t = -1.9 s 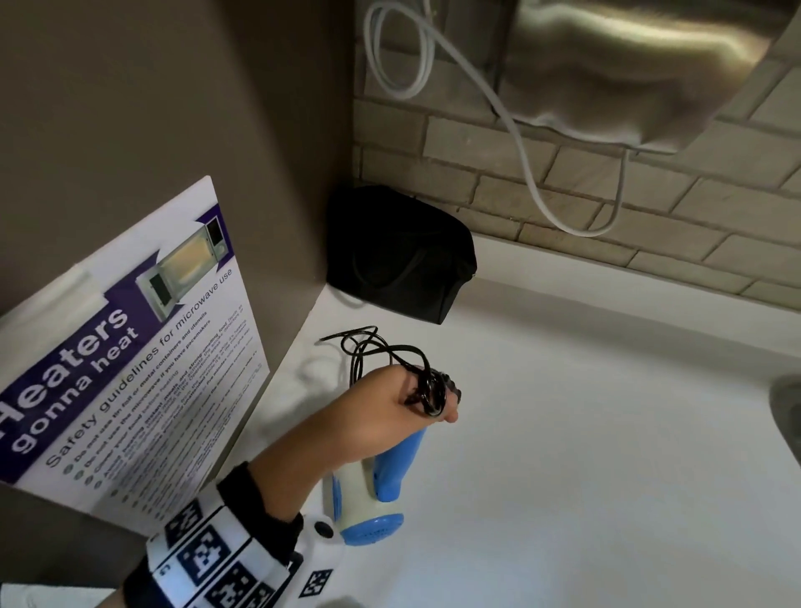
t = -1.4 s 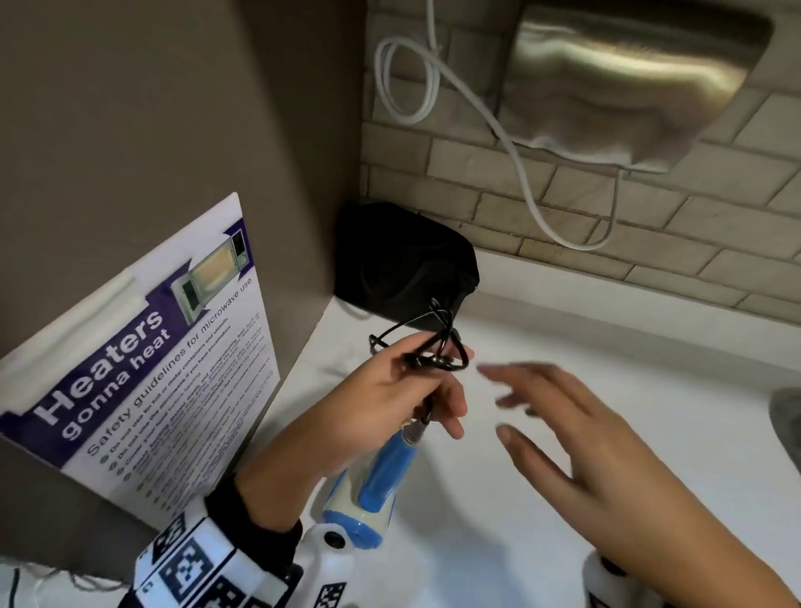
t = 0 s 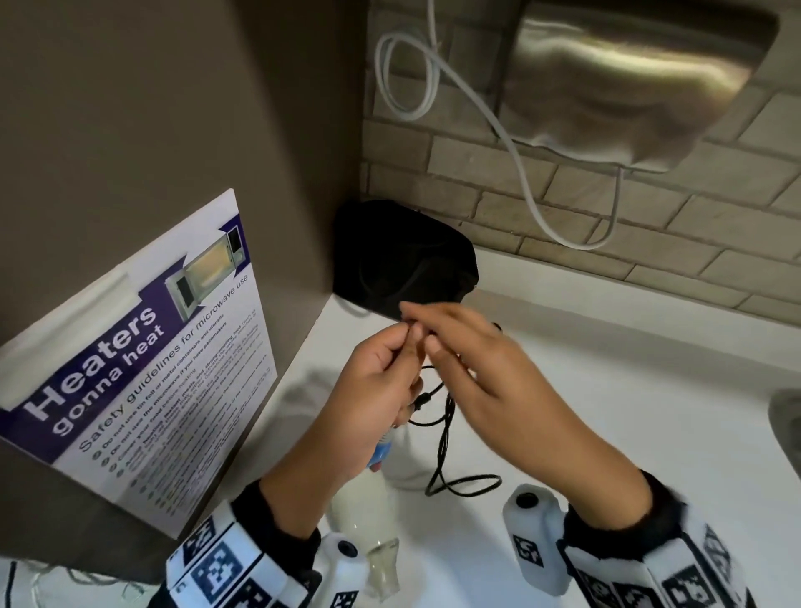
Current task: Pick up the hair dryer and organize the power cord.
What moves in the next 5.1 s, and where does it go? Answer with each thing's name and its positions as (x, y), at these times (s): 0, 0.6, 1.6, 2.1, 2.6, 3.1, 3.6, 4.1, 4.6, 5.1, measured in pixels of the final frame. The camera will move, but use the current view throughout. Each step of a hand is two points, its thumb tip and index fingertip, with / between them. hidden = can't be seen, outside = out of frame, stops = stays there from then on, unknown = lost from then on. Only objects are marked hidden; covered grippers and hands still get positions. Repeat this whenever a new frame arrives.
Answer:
white and blue hair dryer: (364, 499) (365, 479) (416, 448) (410, 454) stops
black power cord: (444, 420) (461, 434) (416, 392) (430, 393) (414, 381) (389, 375) (382, 385) (392, 394) (430, 396) (438, 385)
left hand: (419, 327)/(443, 355) (370, 315)/(386, 347) (280, 380)/(290, 394) (364, 406)/(373, 423) (367, 377)/(385, 399) (304, 386)/(315, 372) (300, 395)/(300, 377) (283, 403)/(272, 387) (377, 403)/(359, 373) (394, 393)/(412, 411)
right hand: (430, 340)/(398, 299) (442, 348)/(416, 347) (477, 393)/(474, 414) (454, 386)/(453, 408) (441, 393)/(446, 420) (455, 393)/(456, 418) (454, 406)/(461, 435) (499, 406)/(518, 442) (493, 379)/(498, 415) (463, 388)/(477, 428)

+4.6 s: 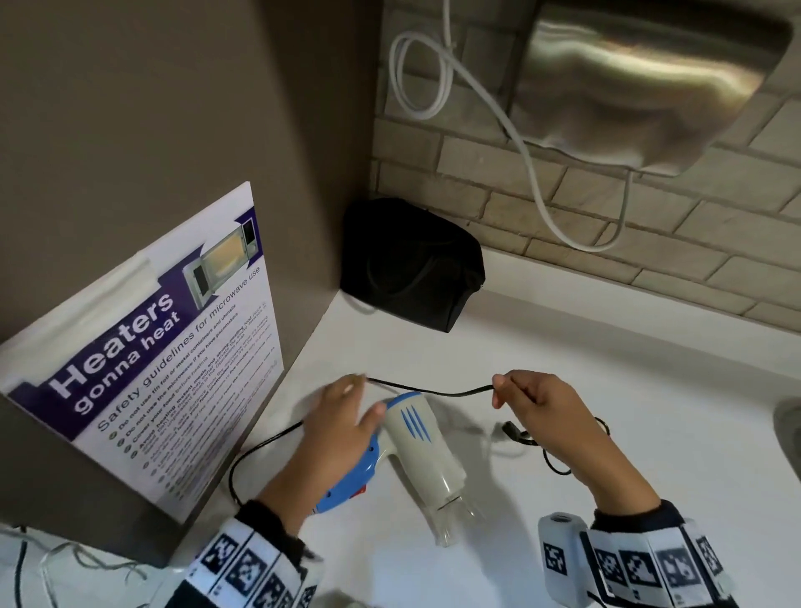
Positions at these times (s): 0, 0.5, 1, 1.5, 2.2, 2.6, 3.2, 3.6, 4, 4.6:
black power cord: (436, 392) (444, 380) (408, 378) (417, 387) (409, 393) (409, 387) (408, 390) (411, 374) (386, 366) (426, 399)
left hand: (382, 398)/(365, 368) (400, 387)/(419, 405) (348, 361)/(364, 385) (362, 397)/(380, 411) (379, 407)/(400, 418) (362, 393)/(383, 410) (363, 382)/(378, 406) (358, 368)/(371, 391) (299, 351)/(318, 364) (401, 401)/(415, 415)
right hand: (498, 376)/(502, 412) (469, 383)/(482, 424) (455, 388)/(465, 423) (449, 396)/(459, 424) (430, 399)/(433, 415) (444, 409)/(438, 422) (438, 407)/(440, 424) (445, 378)/(453, 416) (462, 386)/(474, 420) (441, 403)/(444, 428)

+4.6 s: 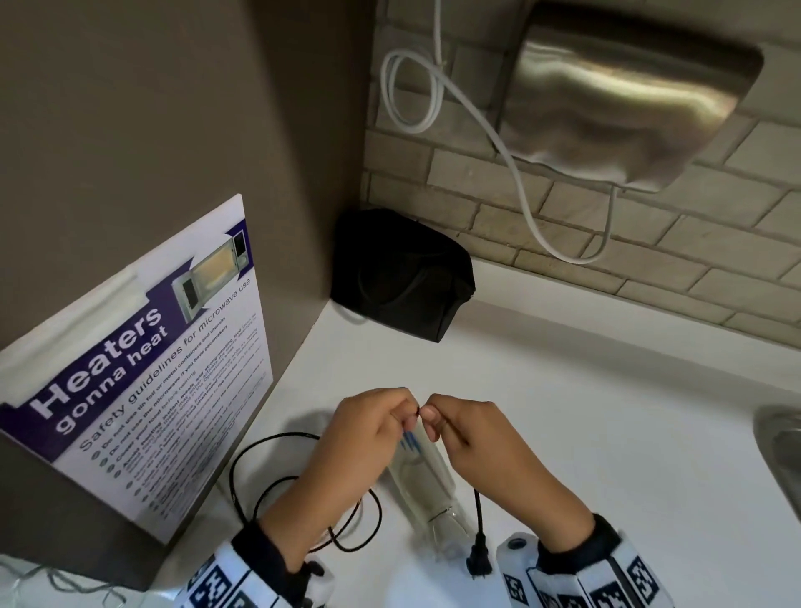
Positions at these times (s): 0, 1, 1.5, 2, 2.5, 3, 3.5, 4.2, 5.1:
black power cord: (418, 411) (389, 401) (403, 389) (427, 410) (425, 411) (416, 412) (418, 412) (421, 421) (386, 409)
left hand: (393, 413)/(407, 428) (313, 383)/(329, 402) (333, 381)/(350, 392) (442, 414)/(430, 418) (411, 400)/(411, 421) (398, 410)/(407, 407) (395, 404)/(400, 421) (399, 407)/(410, 419) (364, 386)/(370, 405)
right hand: (433, 415)/(436, 441) (450, 421)/(462, 452) (462, 418)/(451, 410) (436, 433)/(437, 422) (428, 425)/(425, 434) (421, 429)/(425, 429) (432, 420)/(433, 427) (435, 439)/(447, 439) (450, 435)/(453, 408)

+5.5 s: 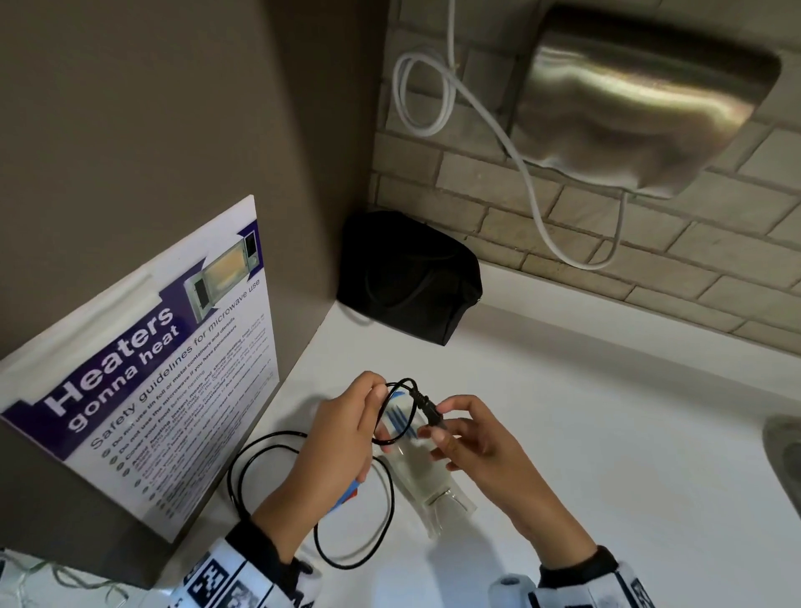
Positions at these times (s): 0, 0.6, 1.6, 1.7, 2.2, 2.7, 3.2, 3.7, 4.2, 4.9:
black power cord: (398, 409) (404, 425) (418, 384) (415, 385) (413, 377) (427, 371) (415, 362) (404, 361) (412, 360) (412, 375)
left hand: (380, 384)/(390, 401) (390, 399)/(408, 415) (355, 369)/(360, 397) (349, 366)/(355, 394) (338, 363)/(344, 384) (389, 383)/(405, 405) (373, 351)/(390, 377) (320, 334)/(344, 354) (315, 353)/(333, 349) (354, 388)/(363, 385)
right hand: (434, 430)/(436, 414) (465, 398)/(418, 429) (486, 384)/(483, 403) (479, 388)/(479, 408) (484, 378)/(489, 407) (466, 356)/(457, 378) (445, 359)/(454, 394) (476, 383)/(483, 401) (502, 399)/(505, 395) (514, 417)/(515, 401)

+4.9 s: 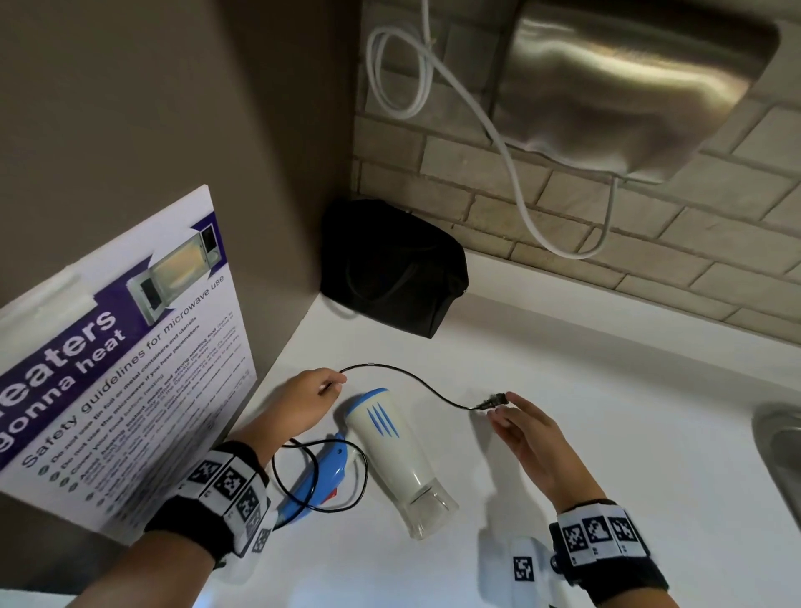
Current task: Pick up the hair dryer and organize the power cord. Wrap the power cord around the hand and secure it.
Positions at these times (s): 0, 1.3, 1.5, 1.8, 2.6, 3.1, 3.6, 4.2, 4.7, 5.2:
white and blue hair dryer: (382, 446) (384, 442) (391, 429) (411, 435) (323, 459) (310, 468) (322, 479) (319, 465) (314, 475) (317, 475)
black power cord: (396, 370) (281, 434) (292, 417) (314, 383) (350, 370) (387, 392) (308, 358) (301, 367) (341, 376) (303, 342)
left hand: (336, 385)/(345, 381) (277, 485)/(269, 493) (281, 441)/(283, 446) (313, 401)/(315, 387) (324, 330)/(324, 380) (355, 356)/(381, 387) (317, 311)/(309, 258) (282, 279)/(320, 281) (343, 327)/(396, 348) (347, 342)/(347, 265)
right hand: (499, 412)/(501, 395) (309, 502)/(285, 458) (331, 459)/(296, 428) (329, 412)/(309, 389) (435, 360)/(426, 312) (380, 331)/(360, 347) (359, 398)/(348, 414) (410, 420)/(381, 405) (337, 267)/(339, 278) (355, 381)/(337, 386)

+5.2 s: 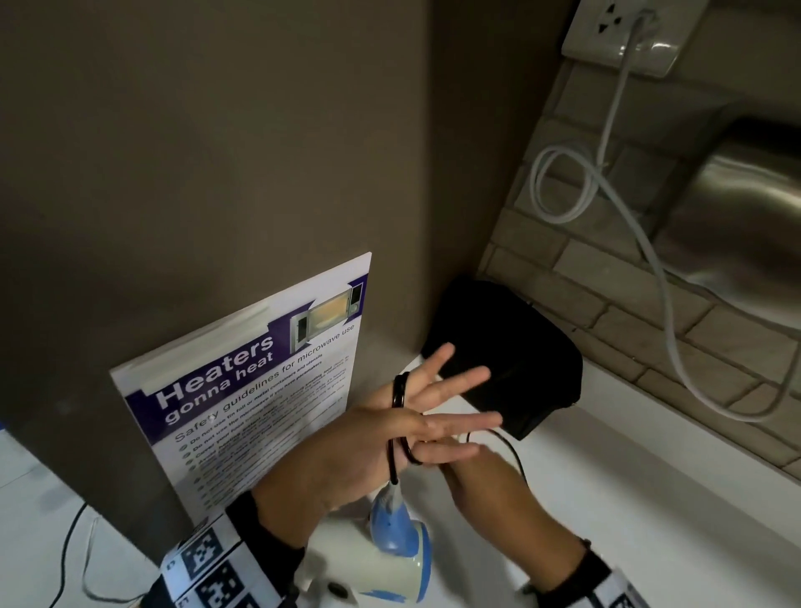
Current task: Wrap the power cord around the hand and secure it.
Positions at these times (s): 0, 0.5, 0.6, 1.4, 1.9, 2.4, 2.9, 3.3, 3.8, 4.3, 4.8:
white and blue hair dryer: (378, 557) (378, 539) (377, 535) (386, 552) (384, 551) (380, 540) (385, 554) (383, 571) (380, 551) (375, 544) (378, 560)
black power cord: (400, 407) (380, 397) (380, 394) (430, 444) (411, 434) (379, 397) (413, 430) (429, 470) (390, 416) (369, 406) (409, 441)
left hand: (444, 427)/(466, 352) (423, 375)/(398, 301) (421, 376)/(398, 300) (444, 398)/(487, 410) (455, 442)/(486, 386) (409, 391)/(410, 334) (446, 419)/(459, 388) (469, 484)/(502, 485) (425, 426)/(439, 361) (398, 402)/(397, 361) (440, 439)/(468, 423)
right hand: (435, 463)/(416, 460) (453, 506)/(443, 488) (442, 525)/(441, 499) (472, 379)/(469, 387) unknown

